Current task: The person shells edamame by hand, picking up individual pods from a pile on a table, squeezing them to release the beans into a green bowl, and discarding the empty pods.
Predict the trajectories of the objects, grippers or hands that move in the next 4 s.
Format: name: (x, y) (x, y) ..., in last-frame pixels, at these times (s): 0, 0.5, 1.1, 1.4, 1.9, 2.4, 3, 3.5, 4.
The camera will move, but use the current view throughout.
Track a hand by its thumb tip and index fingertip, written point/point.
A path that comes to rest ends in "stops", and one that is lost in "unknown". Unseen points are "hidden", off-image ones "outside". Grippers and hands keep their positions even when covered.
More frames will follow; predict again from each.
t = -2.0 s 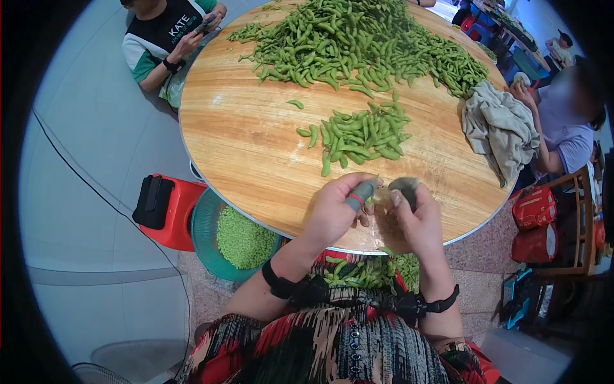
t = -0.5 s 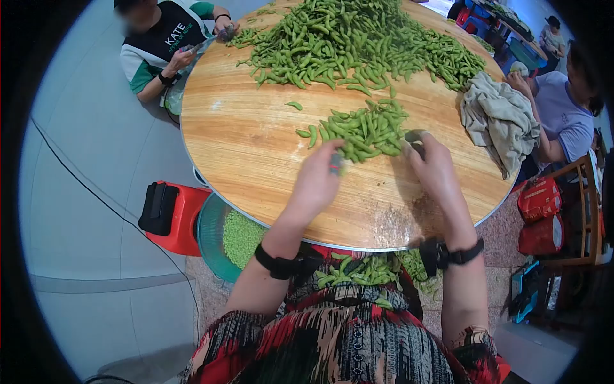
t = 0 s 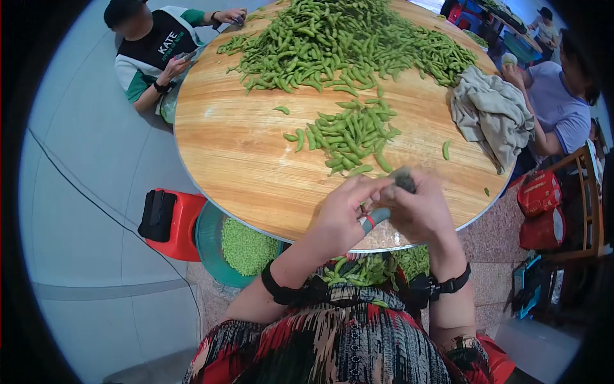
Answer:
green edamame pod: (354, 187) (386, 206) (372, 199) (370, 204) (371, 213) hidden hidden (381, 204) hidden
curved green edamame pod: (446, 150) (446, 150) (380, 177) (379, 183) stops
left hand: (385, 215)/(391, 184) (382, 202)/(386, 200) (365, 195)/(373, 189) (364, 196)/(374, 196) (369, 204)/(375, 201) (381, 202)/(383, 187) (384, 219)/(387, 191) (360, 204)/(367, 191) (349, 183)/(353, 177)
right hand: (385, 190)/(386, 185) (472, 193)/(478, 190) (393, 176)/(394, 181) (389, 200)/(383, 226) (380, 210)/(374, 220) (391, 199)/(386, 204) (389, 198)/(381, 192) (395, 194)/(394, 186) (405, 185)/(410, 182)

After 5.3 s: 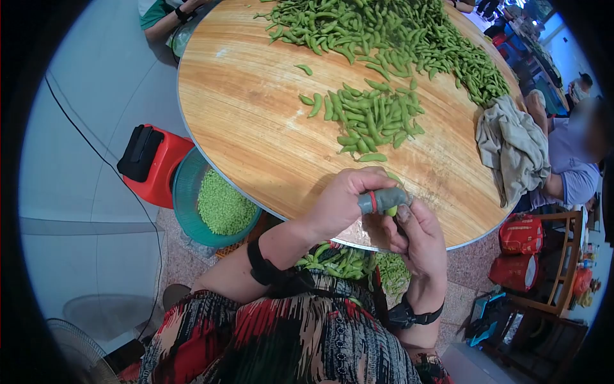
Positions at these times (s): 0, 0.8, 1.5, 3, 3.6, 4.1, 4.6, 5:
curved green edamame pod: (394, 178) (394, 178) (394, 178) (394, 206) (390, 183) (400, 207) (411, 235) (395, 223)
left hand: (392, 196)/(400, 195) (396, 217)/(407, 172) (386, 215)/(397, 201) (391, 188)/(394, 179) (390, 197)/(390, 182) (394, 200)/(403, 166) (397, 228)/(416, 208) (385, 215)/(388, 198)
right hand: (402, 206)/(386, 194) (410, 194)/(406, 182) (409, 186)/(407, 180) (405, 210)/(393, 227) (398, 199)/(392, 208) (408, 188)/(402, 181) (405, 199)/(408, 189) (408, 198)/(409, 188)

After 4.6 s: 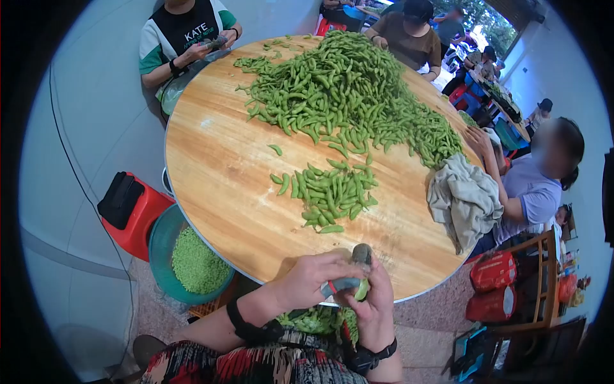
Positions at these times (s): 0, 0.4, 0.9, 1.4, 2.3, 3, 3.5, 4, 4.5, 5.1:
curved green edamame pod: (362, 289) (349, 280) (346, 276) (348, 353) hidden hidden hidden hidden hidden hidden
green edamame pod: (331, 229) (331, 229) (331, 229) (331, 229) (346, 236) (344, 275) (350, 281) (353, 263) (367, 254) (353, 253)
left hand: (351, 284)/(365, 268) (343, 275)/(344, 262) (332, 273)/(346, 258) (333, 256)/(336, 248) (325, 254)/(336, 239) (346, 261)/(344, 259) (348, 270)/(348, 266) (348, 259)/(352, 251) (332, 256)/(338, 250) (323, 264)/(334, 255)
right hand: (358, 261)/(360, 253) (361, 260)/(362, 252) (363, 241)/(366, 240) (372, 236)/(372, 226) (361, 235)/(364, 226) (357, 278)/(349, 291) (357, 280)/(349, 287) (357, 260)/(352, 264) (366, 262)/(364, 268) (361, 255)/(365, 254)

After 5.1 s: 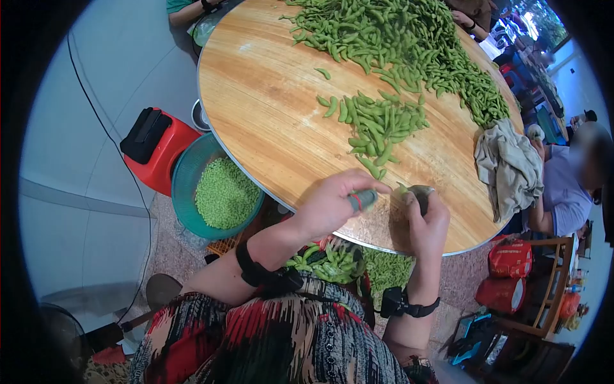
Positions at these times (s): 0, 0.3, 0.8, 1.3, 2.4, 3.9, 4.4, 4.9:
green edamame pod: (403, 189) (407, 200) (404, 199) (401, 199) (342, 295) hidden hidden hidden
left hand: (369, 196)/(383, 187) (397, 206)/(402, 196) (398, 190)/(400, 188) (394, 188)/(400, 188) (298, 162)/(307, 158) (386, 196)/(385, 192) (377, 198)/(375, 199) (384, 215)/(378, 209)
right hand: (410, 194)/(413, 194) (415, 202)/(412, 202) (409, 202)/(396, 212) (402, 207)/(397, 214) (401, 247)/(397, 242) (396, 204)/(385, 212) (394, 209)/(381, 227) (383, 219)/(374, 226)

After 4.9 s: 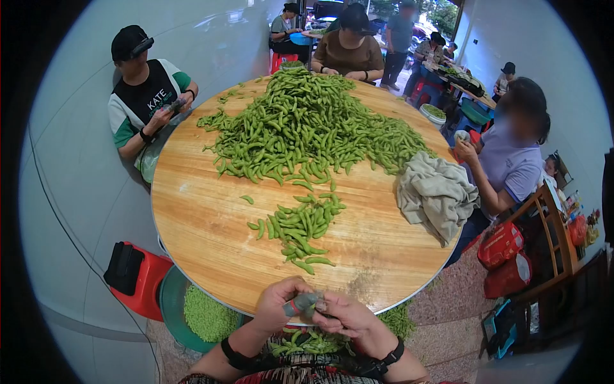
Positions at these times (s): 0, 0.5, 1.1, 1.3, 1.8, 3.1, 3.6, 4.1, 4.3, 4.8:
green edamame pod: (319, 260) (319, 260) (327, 276) (325, 280) (320, 289) (334, 276) stops
left hand: (314, 303)/(309, 300) (312, 288)/(316, 287) (318, 297)/(318, 275) (320, 289)/(318, 279) (315, 278)/(314, 278) (324, 271)/(331, 263) (318, 278)/(323, 255) (323, 287)/(331, 266) (323, 283)/(331, 264) (329, 280)/(331, 260)
right hand: (318, 304)/(313, 312) (325, 295)/(325, 305) (334, 278)/(342, 275) (332, 283)/(333, 279) (331, 289)/(327, 303) (340, 269)/(334, 274) (337, 266)/(336, 268) (334, 278)/(334, 276) (333, 278)/(333, 275) (336, 265)/(335, 263)

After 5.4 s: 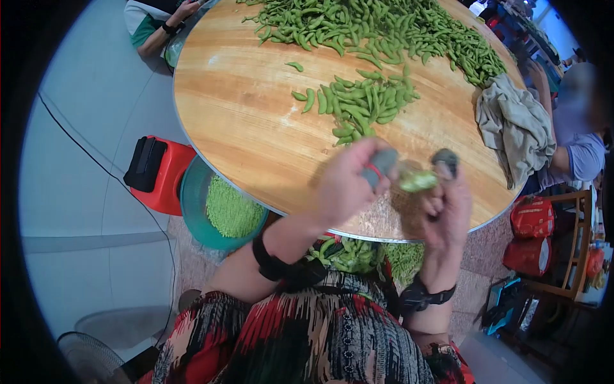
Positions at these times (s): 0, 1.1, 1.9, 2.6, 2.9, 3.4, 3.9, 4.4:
green edamame pod: (358, 152) (358, 152) (382, 203) (399, 206) (390, 194) (392, 205) (390, 220) hidden
left hand: (388, 173)/(391, 157) (219, 209)/(228, 215) (367, 189)/(368, 186) (388, 195)/(389, 193) (399, 207)/(398, 202) (387, 210)/(404, 178) (371, 219)/(399, 203) (357, 153)/(372, 148)
right hand: (444, 171)/(440, 164) (384, 241)/(393, 231) (383, 230)/(381, 223) (399, 208)/(392, 221) (392, 212)/(386, 212) (414, 190)/(417, 176) (404, 183)/(401, 178) (386, 156)/(395, 153)

